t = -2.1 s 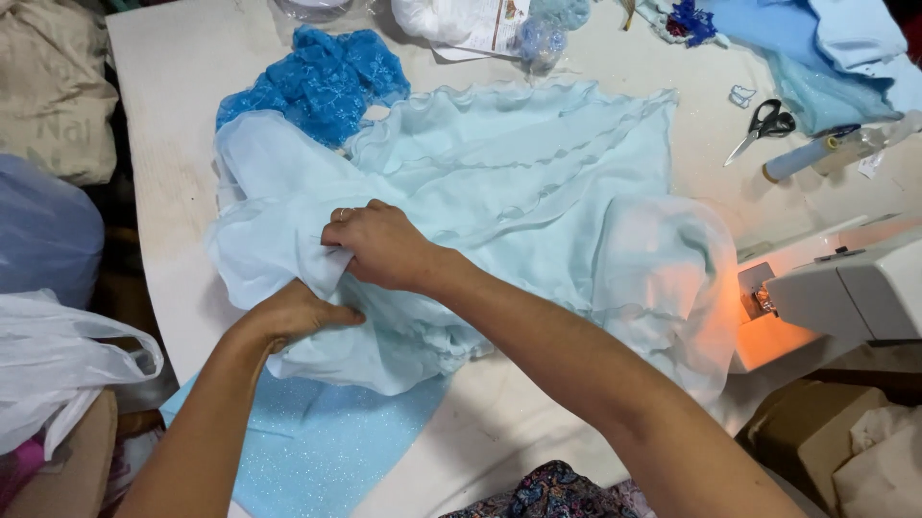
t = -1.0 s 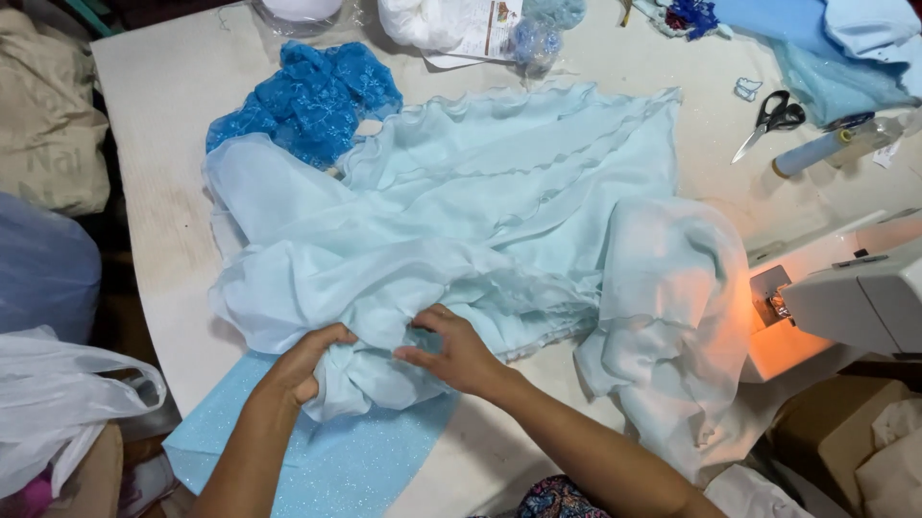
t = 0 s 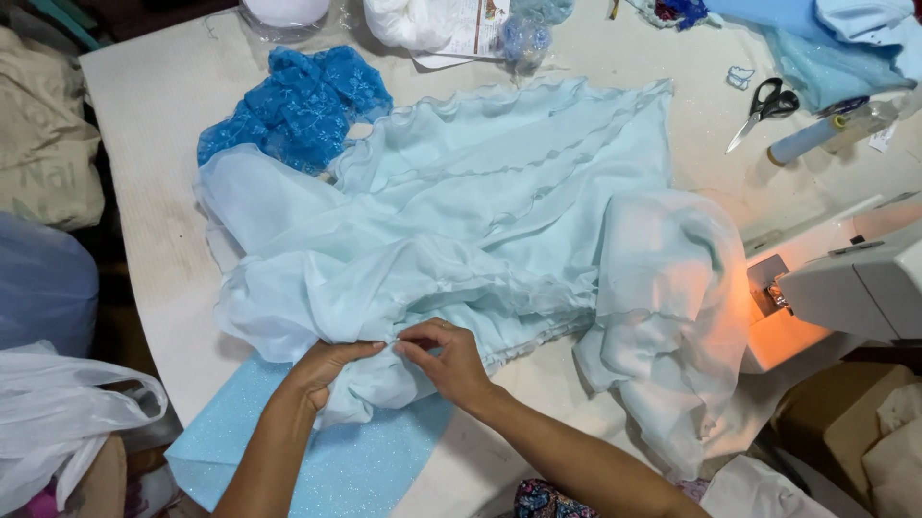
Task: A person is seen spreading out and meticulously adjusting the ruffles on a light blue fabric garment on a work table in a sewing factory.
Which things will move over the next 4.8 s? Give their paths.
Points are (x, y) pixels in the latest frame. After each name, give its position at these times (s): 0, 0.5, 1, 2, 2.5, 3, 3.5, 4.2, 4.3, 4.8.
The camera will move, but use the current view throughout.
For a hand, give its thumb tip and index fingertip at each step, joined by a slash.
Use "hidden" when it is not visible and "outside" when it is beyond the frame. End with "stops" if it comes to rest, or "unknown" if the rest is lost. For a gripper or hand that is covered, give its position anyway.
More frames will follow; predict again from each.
left hand: (392, 347)/(377, 335) (387, 338)/(374, 338) (383, 359)/(365, 350) (393, 366)/(375, 367) (396, 340)/(363, 343) (394, 369)/(377, 360) (397, 342)/(371, 337) (388, 351)/(374, 333) (385, 353)/(376, 335) (386, 355)/(386, 344)
right hand: (398, 346)/(397, 337) (397, 344)/(399, 339) (399, 346)/(399, 342) (408, 344)/(411, 343) (407, 341)/(407, 341) (410, 338)/(412, 338) (412, 340)/(413, 340) (421, 339)/(425, 339) (421, 339)/(426, 338) (412, 347)/(421, 345)

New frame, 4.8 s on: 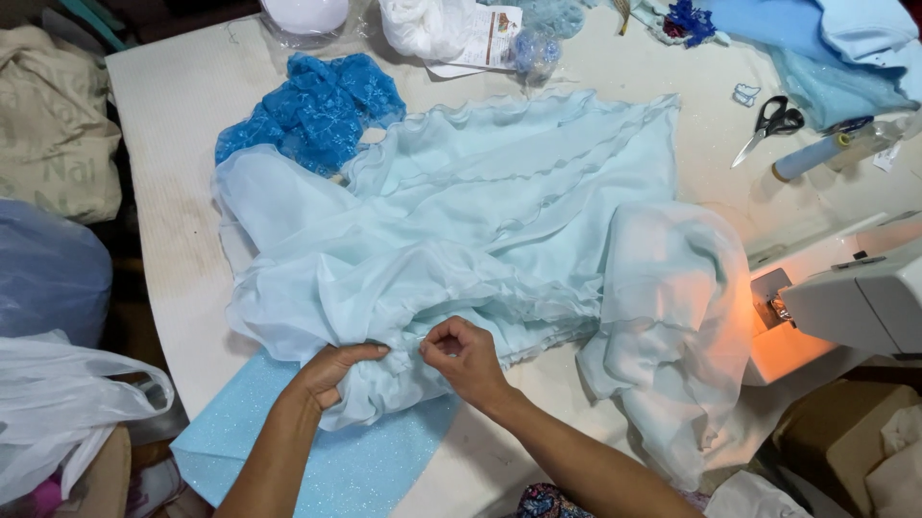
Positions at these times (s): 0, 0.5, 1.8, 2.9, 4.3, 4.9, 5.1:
left hand: (393, 353)/(392, 343) (393, 353)/(390, 347) (392, 364)/(390, 346) (377, 369)/(381, 357) (385, 405)/(406, 405) (367, 388)/(386, 388) (369, 390)/(386, 391)
right hand: (418, 347)/(427, 345) (409, 356)/(420, 352) (414, 360)/(414, 349) (400, 365)/(407, 363) (473, 383)/(476, 355) (453, 345)/(458, 343) (451, 325)/(453, 325)

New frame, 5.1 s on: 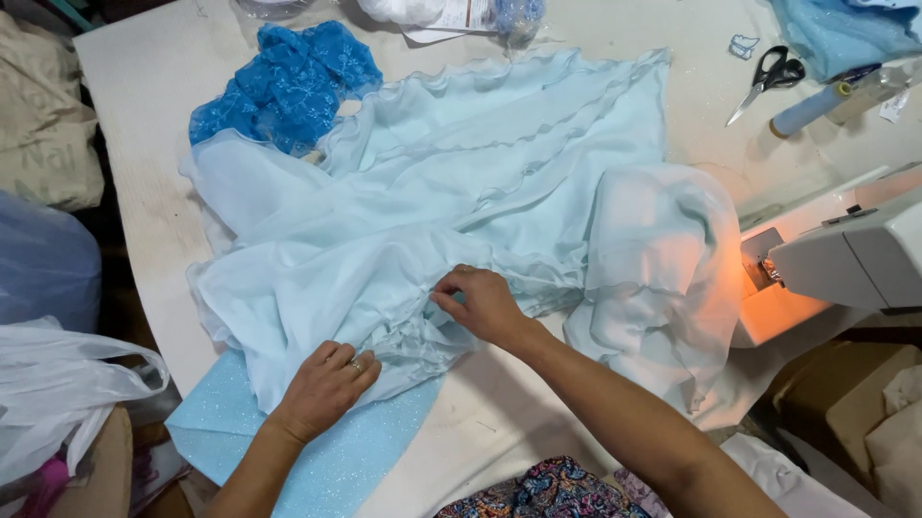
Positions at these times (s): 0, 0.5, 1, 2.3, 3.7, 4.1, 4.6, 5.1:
left hand: (356, 362)/(372, 363) (388, 352)/(411, 346) (337, 325)/(341, 334) (337, 319)/(349, 322) (346, 291)/(359, 284) (348, 297)/(363, 285) (352, 295)/(360, 289) (354, 307)/(366, 289)
right hand: (433, 296)/(436, 296) (434, 290)/(437, 288) (511, 332)/(502, 328) (520, 348)/(503, 345) (361, 287)/(373, 282) (363, 283)/(371, 282) (367, 295)/(368, 298) (363, 278)/(365, 274)

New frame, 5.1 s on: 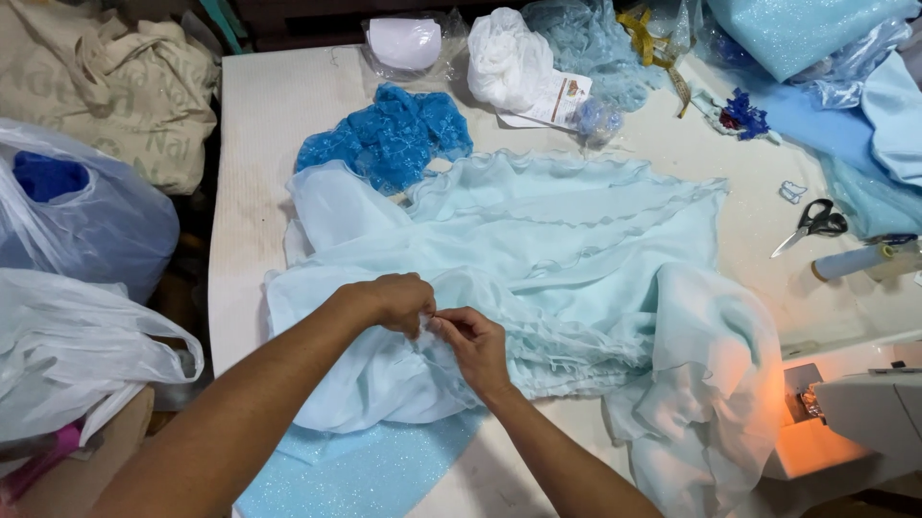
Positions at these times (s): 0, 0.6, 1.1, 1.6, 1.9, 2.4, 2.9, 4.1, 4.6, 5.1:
light blue ruffled garment: (483, 285) (482, 285) (482, 284) (477, 287) (475, 289) (475, 291) (464, 281) (485, 284) (526, 291) (491, 297)
loose pale blue chiffon piece: (705, 381) (705, 381) (705, 381) (705, 381) (705, 381) (705, 381) (705, 381) hidden (766, 208) (766, 208)
left hand: (412, 344)/(424, 329) (409, 342)/(423, 327) (411, 348)/(426, 332) (394, 358)/(387, 344) (421, 379)/(392, 352) (414, 397)/(411, 383) (391, 419)/(377, 378) (400, 421)/(388, 400) (422, 385)/(417, 365) (434, 409)/(426, 374)
right hand: (430, 319)/(432, 315) (433, 321)/(434, 320) (416, 338)/(424, 334) (422, 398)/(436, 391) (440, 375)/(439, 382) (449, 368)/(452, 380) (440, 412)/(433, 384) unknown

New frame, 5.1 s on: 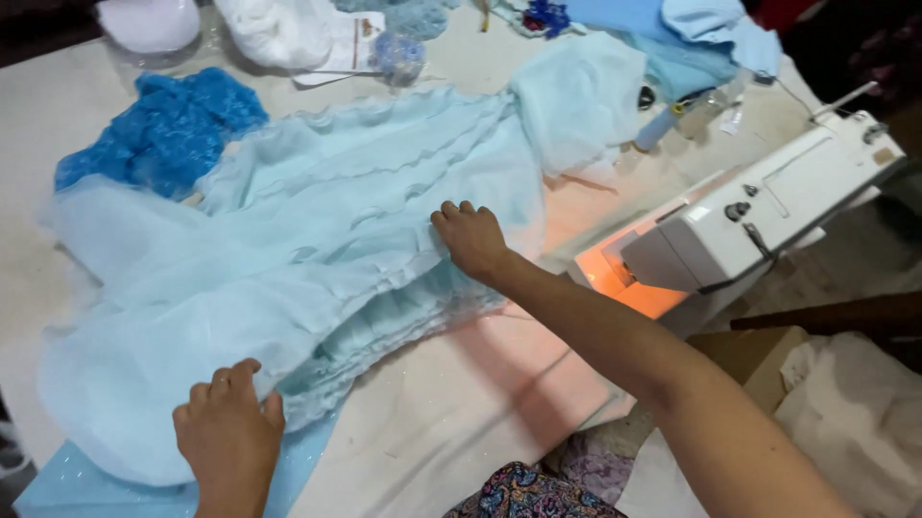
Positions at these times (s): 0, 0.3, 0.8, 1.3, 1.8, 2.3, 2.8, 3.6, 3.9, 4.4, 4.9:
light blue ruffled garment: (303, 266) (303, 254) (318, 241) (311, 244) (317, 242) (316, 246) stops
left hand: (272, 396)/(251, 366) (466, 352)/(473, 322) (500, 256)/(482, 240) (480, 243)/(471, 239) (478, 246)/(463, 241) (481, 247)/(463, 246) (480, 245)/(474, 241) (478, 245)/(478, 247) stops
right hand: (465, 237)/(444, 226) (499, 212)/(475, 205) (462, 181)/(444, 173) (429, 184)/(416, 164) (473, 222)/(457, 226) (463, 235)/(462, 236) (453, 224)/(457, 224) (454, 229)/(457, 232) (468, 227)/(473, 233) (467, 224)/(470, 231) (471, 235)/(472, 236)

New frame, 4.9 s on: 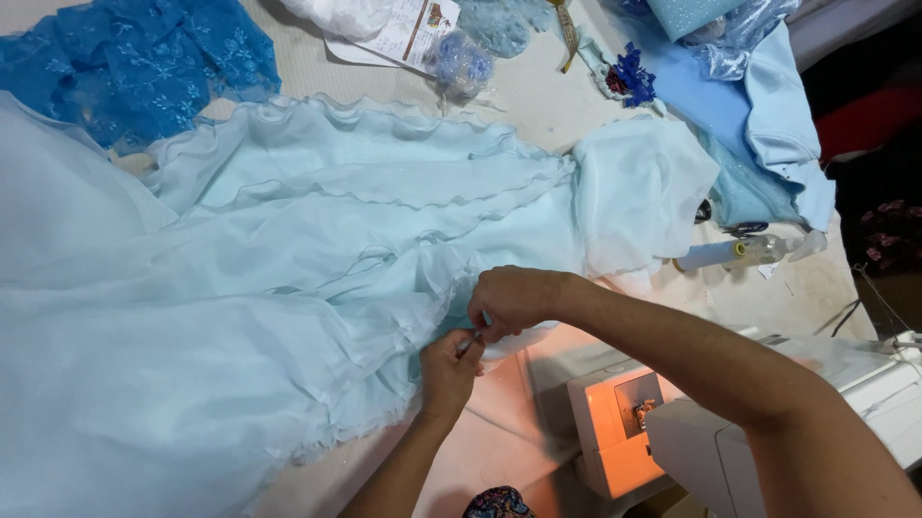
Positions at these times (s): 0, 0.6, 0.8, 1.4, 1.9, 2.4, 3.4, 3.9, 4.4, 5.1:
right hand: (486, 335)/(485, 331) (523, 385)/(522, 384) (493, 351)/(495, 346) (455, 328)/(450, 331) (461, 325)/(453, 329) (464, 331)/(463, 332) (471, 346)/(467, 346) (455, 341)/(447, 340) (448, 338)/(449, 328) (463, 328)/(458, 328)

